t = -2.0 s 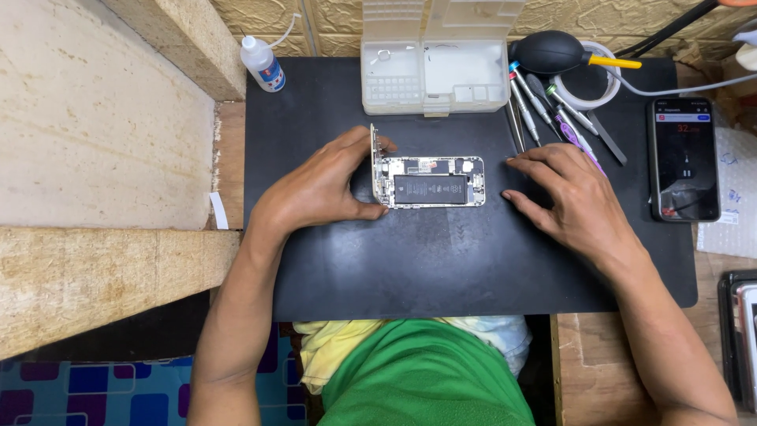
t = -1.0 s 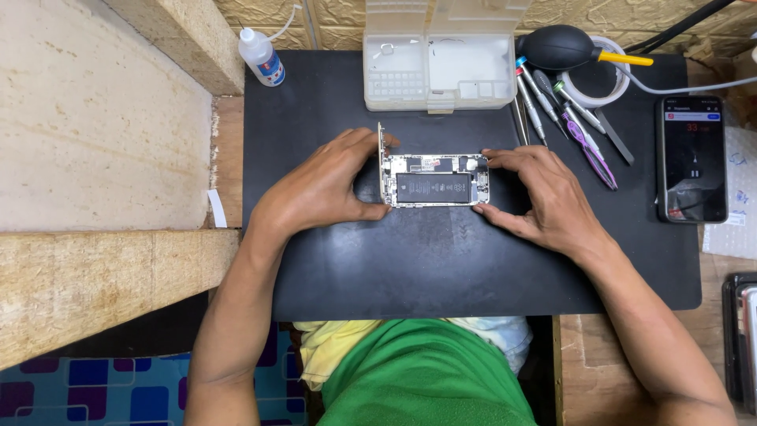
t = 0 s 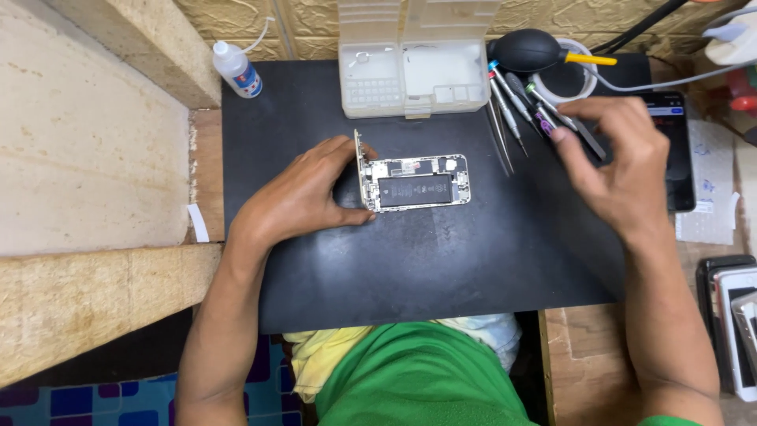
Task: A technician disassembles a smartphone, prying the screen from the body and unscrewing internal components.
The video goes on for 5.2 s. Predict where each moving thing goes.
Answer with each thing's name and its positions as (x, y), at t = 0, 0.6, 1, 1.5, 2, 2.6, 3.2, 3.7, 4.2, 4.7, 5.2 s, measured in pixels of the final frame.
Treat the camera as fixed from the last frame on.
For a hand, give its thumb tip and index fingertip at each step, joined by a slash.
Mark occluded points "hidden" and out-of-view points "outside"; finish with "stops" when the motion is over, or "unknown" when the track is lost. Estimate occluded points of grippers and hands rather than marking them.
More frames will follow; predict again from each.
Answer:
red-capped precision screwdriver: (505, 110) (505, 110) (516, 99) (503, 143) (514, 114) (477, 128) (466, 136) (454, 147) (458, 145) (461, 141) (464, 139)
right hand: (559, 127)/(563, 114) (503, 118)/(511, 113) (521, 110)/(523, 108) (491, 154)/(503, 146) (523, 129)/(507, 121) (463, 144)/(515, 93) (455, 151)/(494, 108) (446, 162)/(477, 120) (453, 159)/(483, 114) (454, 158)/(491, 112) (455, 156)/(498, 104)

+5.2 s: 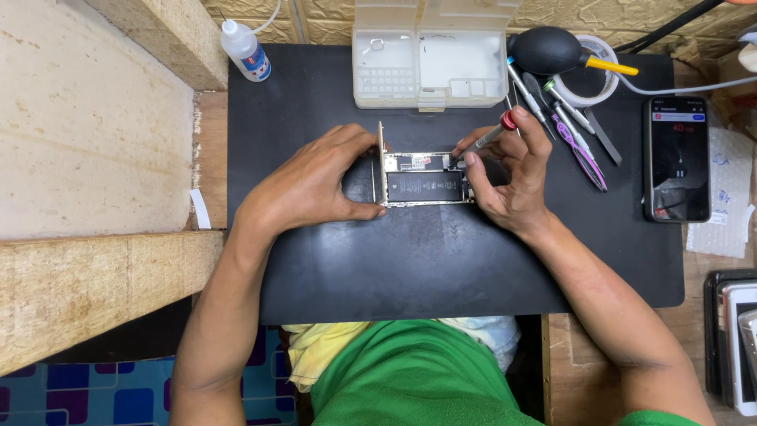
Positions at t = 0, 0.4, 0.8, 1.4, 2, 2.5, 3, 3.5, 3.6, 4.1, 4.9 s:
red-capped precision screwdriver: (485, 138) (485, 139) (503, 126) (494, 131) (512, 125) (483, 135) (478, 130) (479, 134) (480, 134) (489, 129) (493, 125)
right hand: (469, 154)/(520, 103) (467, 154)/(524, 103) (478, 143)/(554, 90) (472, 134)/(485, 127) (480, 141)/(513, 98) (466, 145)/(521, 99) (463, 144)/(515, 92) (476, 145)/(516, 99) (460, 151)/(520, 97) (465, 149)/(533, 94) (477, 126)/(484, 119)

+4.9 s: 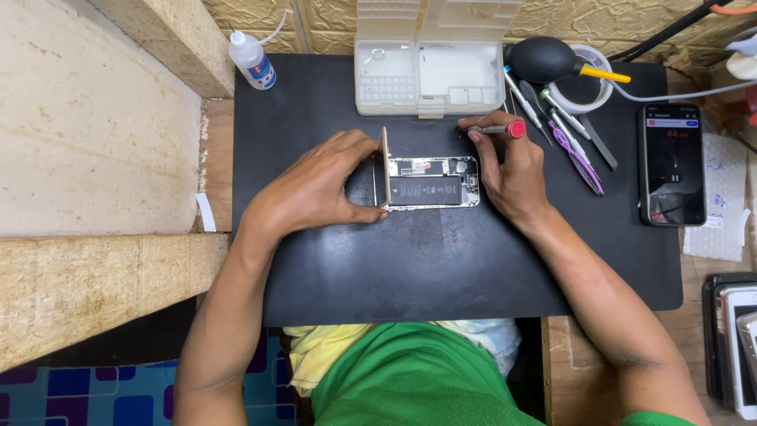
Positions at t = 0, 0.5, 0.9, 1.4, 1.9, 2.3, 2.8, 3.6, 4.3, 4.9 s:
red-capped precision screwdriver: (491, 129) (516, 122) (468, 169) (460, 172) (466, 172) (463, 175) (461, 176) (463, 176) stops
right hand: (476, 130)/(482, 123) (495, 124)/(502, 117) (456, 172)/(453, 164) (447, 175)/(451, 163) (451, 163)/(453, 161) (456, 172)/(454, 165) (457, 172)/(449, 165) (465, 177)/(457, 169) (456, 173)/(460, 167) (456, 178)/(461, 172)

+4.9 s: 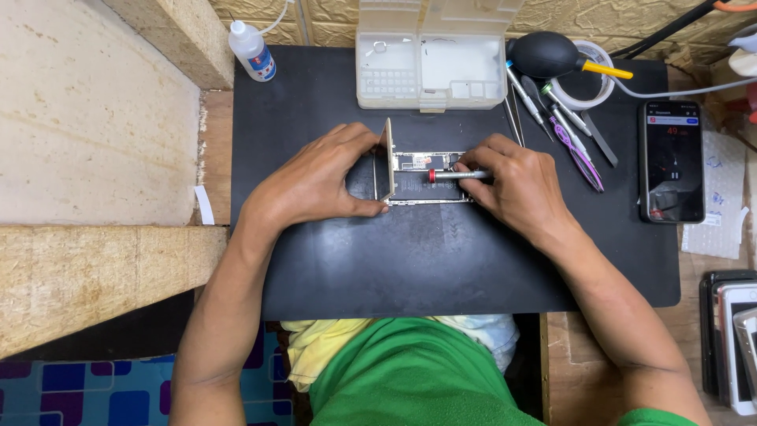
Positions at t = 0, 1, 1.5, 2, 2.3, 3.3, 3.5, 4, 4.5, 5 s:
red-capped precision screwdriver: (465, 175) (459, 181) (487, 138) (485, 140) (483, 149) (464, 151) (471, 152) (461, 166) (471, 157) (469, 158)
right hand: (457, 172)/(463, 166) (457, 189)/(456, 178) (469, 148)/(466, 136) (466, 150)/(462, 136) (465, 158)/(464, 148) (453, 159)/(455, 152) (464, 160)/(458, 152) (458, 169)/(450, 164) (466, 163)/(458, 156) (454, 166)/(451, 154)

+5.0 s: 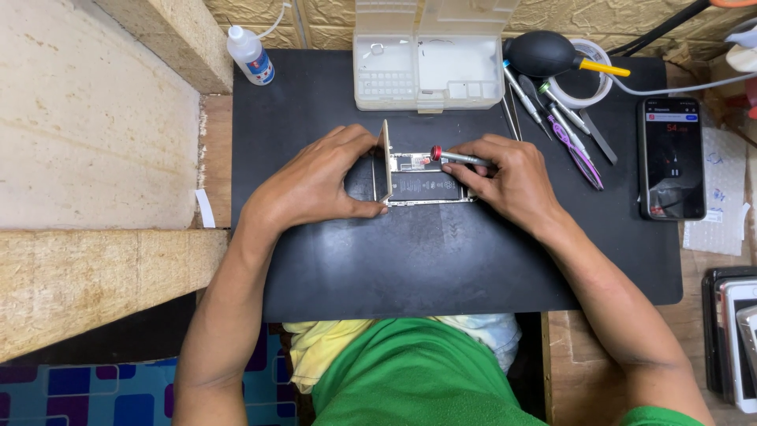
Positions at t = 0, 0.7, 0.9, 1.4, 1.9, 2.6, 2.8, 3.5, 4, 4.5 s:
red-capped precision screwdriver: (466, 159) (489, 132) (486, 143) (497, 143) (487, 140) (503, 135) (490, 139) (529, 93) (439, 131) (426, 139)
right hand: (452, 167)/(449, 155) (483, 135)/(480, 123) (480, 138)/(479, 131) (488, 135)/(486, 129) (479, 134)/(478, 129) (489, 124)/(489, 115) (479, 125)/(481, 116) (524, 112)/(504, 98) (419, 145)/(457, 92) (409, 150)/(435, 109)

